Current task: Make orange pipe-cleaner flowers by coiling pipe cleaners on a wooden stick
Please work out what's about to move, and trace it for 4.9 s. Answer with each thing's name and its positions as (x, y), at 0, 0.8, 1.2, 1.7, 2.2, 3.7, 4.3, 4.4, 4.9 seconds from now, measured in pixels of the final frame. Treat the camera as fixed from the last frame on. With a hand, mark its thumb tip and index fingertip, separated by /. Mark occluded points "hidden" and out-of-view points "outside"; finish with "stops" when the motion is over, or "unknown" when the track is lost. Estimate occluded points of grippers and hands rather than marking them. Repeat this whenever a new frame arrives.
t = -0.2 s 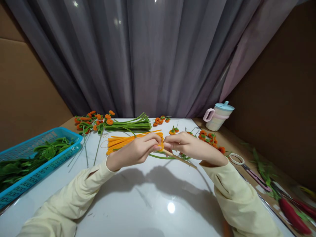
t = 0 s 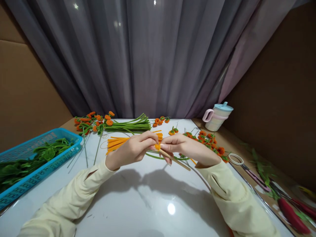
wooden stick: (174, 159) (157, 133) (157, 141) (174, 159) (175, 161) hidden (172, 160) (173, 153) (169, 140)
orange pipe cleaner: (157, 147) (154, 137) (154, 143) (154, 147) (154, 146) (152, 142) (151, 145) (151, 141) (149, 136)
left hand: (153, 145)/(157, 149) (151, 132)/(148, 146) (152, 140)/(148, 150) (153, 143)/(150, 152) (151, 144)/(153, 149) (149, 138)/(142, 144) (152, 139)/(143, 152) (151, 135)/(143, 148) (146, 132)/(146, 138)
right hand: (160, 146)/(167, 158) (163, 138)/(159, 144) (160, 143)/(161, 153) (157, 147)/(156, 156) (155, 147)/(157, 156) (158, 145)/(161, 153) (156, 142)/(161, 150) (155, 140)/(159, 148) (150, 139)/(149, 144)

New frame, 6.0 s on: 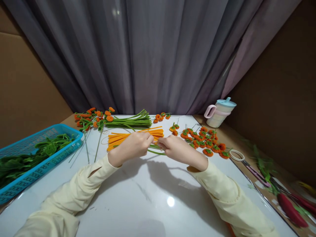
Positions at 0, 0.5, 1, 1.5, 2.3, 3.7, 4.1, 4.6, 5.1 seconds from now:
wooden stick: (172, 145) (177, 158) (177, 132) (162, 128) (166, 152) (175, 153) (168, 131) (164, 129) (165, 148)
orange pipe cleaner: (155, 141) (157, 144) (153, 132) (150, 132) (154, 144) (156, 143) (153, 131) (151, 131) (155, 144)
left hand: (146, 140)/(147, 145) (156, 141)/(152, 150) (151, 128)/(151, 138) (147, 131)/(145, 135) (151, 142)/(146, 149) (154, 140)/(149, 150) (147, 130)/(149, 132) (144, 131)/(146, 132) (144, 142)/(144, 147)
right hand: (165, 147)/(165, 151) (160, 144)/(167, 151) (156, 133)/(155, 142) (153, 138)/(153, 144) (163, 145)/(165, 151) (162, 144)/(171, 149) (156, 133)/(155, 138) (154, 135)/(153, 141) (163, 143)/(163, 148)

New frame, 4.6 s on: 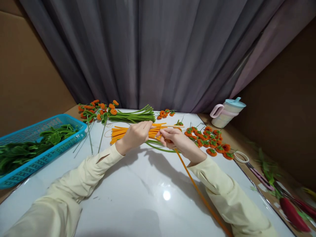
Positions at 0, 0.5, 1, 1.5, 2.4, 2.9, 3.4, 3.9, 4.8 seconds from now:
wooden stick: (170, 126) (169, 144) (176, 127) (159, 132) (161, 140) (168, 152) (169, 158) (169, 161) (177, 149)
orange pipe cleaner: (157, 127) (159, 140) (158, 127) (157, 134) (155, 135) (156, 141) (162, 154) (164, 157) (164, 149)
left hand: (150, 126)/(151, 128) (148, 138)/(148, 143) (156, 125)/(154, 132) (155, 132)/(150, 135) (154, 130)/(146, 140) (155, 135)/(149, 141) (159, 152)/(157, 156) (164, 158)/(161, 161) (159, 150)/(166, 147)
right hand: (160, 131)/(158, 137) (167, 140)/(168, 145) (161, 129)/(159, 134) (169, 138)/(165, 138) (161, 135)/(160, 141) (159, 139)/(161, 146) (165, 152)/(168, 160) (166, 157)/(166, 162) (166, 151)/(164, 155)

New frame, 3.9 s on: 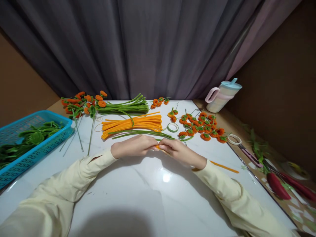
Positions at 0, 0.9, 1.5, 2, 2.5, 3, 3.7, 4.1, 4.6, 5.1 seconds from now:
wooden stick: (163, 150) (171, 138) (166, 137) (167, 140) hidden hidden hidden (176, 159) (185, 183) (186, 186)
orange pipe cleaner: (157, 147) (157, 139) (157, 139) (160, 142) (158, 146) (161, 147) (159, 153) (160, 157) (162, 173) (159, 175)
left hand: (157, 148)/(156, 151) (153, 140)/(160, 137) (155, 142)/(159, 138) (153, 146)/(158, 143) (155, 145)/(158, 147) (158, 149)/(161, 148) (158, 154)/(161, 153) (155, 159)/(159, 158) (156, 173)/(163, 172) (161, 175)/(161, 182)
right hand: (160, 146)/(160, 151) (159, 141)/(158, 145) (159, 142)/(159, 150) (164, 149)/(163, 147) (165, 144)/(164, 148) (165, 145)/(165, 150) (166, 151)/(169, 157) (165, 154)/(170, 161) (164, 175)/(175, 181) (164, 177)/(172, 183)

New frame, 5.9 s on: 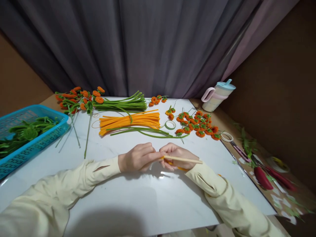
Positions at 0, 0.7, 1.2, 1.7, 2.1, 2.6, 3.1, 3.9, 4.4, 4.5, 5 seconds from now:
wooden stick: (180, 159) (171, 139) (159, 137) (156, 134) (154, 133) (151, 130) (156, 134) (168, 142) (166, 137) stops
orange pipe cleaner: (162, 158) (158, 140) (152, 136) (152, 141) (150, 146) (147, 132) (149, 138) (152, 137) (152, 136) (152, 136) (154, 138)
left hand: (157, 159)/(166, 155) (155, 142)/(159, 140) (151, 134)/(152, 134) (150, 138)/(147, 140) (149, 141)/(144, 144) (149, 130)/(144, 132) (151, 136)/(148, 139) (153, 135)/(147, 135) (151, 134)/(145, 133) (152, 134)/(146, 134) (155, 137)/(153, 139)
right hand: (163, 155)/(162, 164) (157, 147)/(152, 153) (154, 144)/(152, 152) (157, 147)/(155, 158) (156, 151)/(156, 164) (155, 136)/(156, 145) (150, 146)/(154, 156) (158, 142)/(159, 148) (156, 139)/(156, 142) (155, 141)/(156, 142) (157, 140)/(157, 139)

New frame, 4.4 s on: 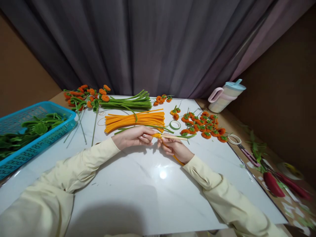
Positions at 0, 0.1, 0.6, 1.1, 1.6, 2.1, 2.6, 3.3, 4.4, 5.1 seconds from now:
wooden stick: (172, 137) (171, 136) (171, 138) (172, 138) (172, 139) (172, 142) (172, 142) (173, 144) (173, 137) (162, 134)
left hand: (157, 133)/(150, 132) (157, 133)/(151, 133) (160, 136)/(158, 139) (159, 139)/(154, 144) (163, 142)/(156, 145) (163, 143)/(157, 146) (162, 142)/(155, 146) (162, 143)/(160, 146) (160, 137)/(161, 140) (156, 135)/(154, 139)

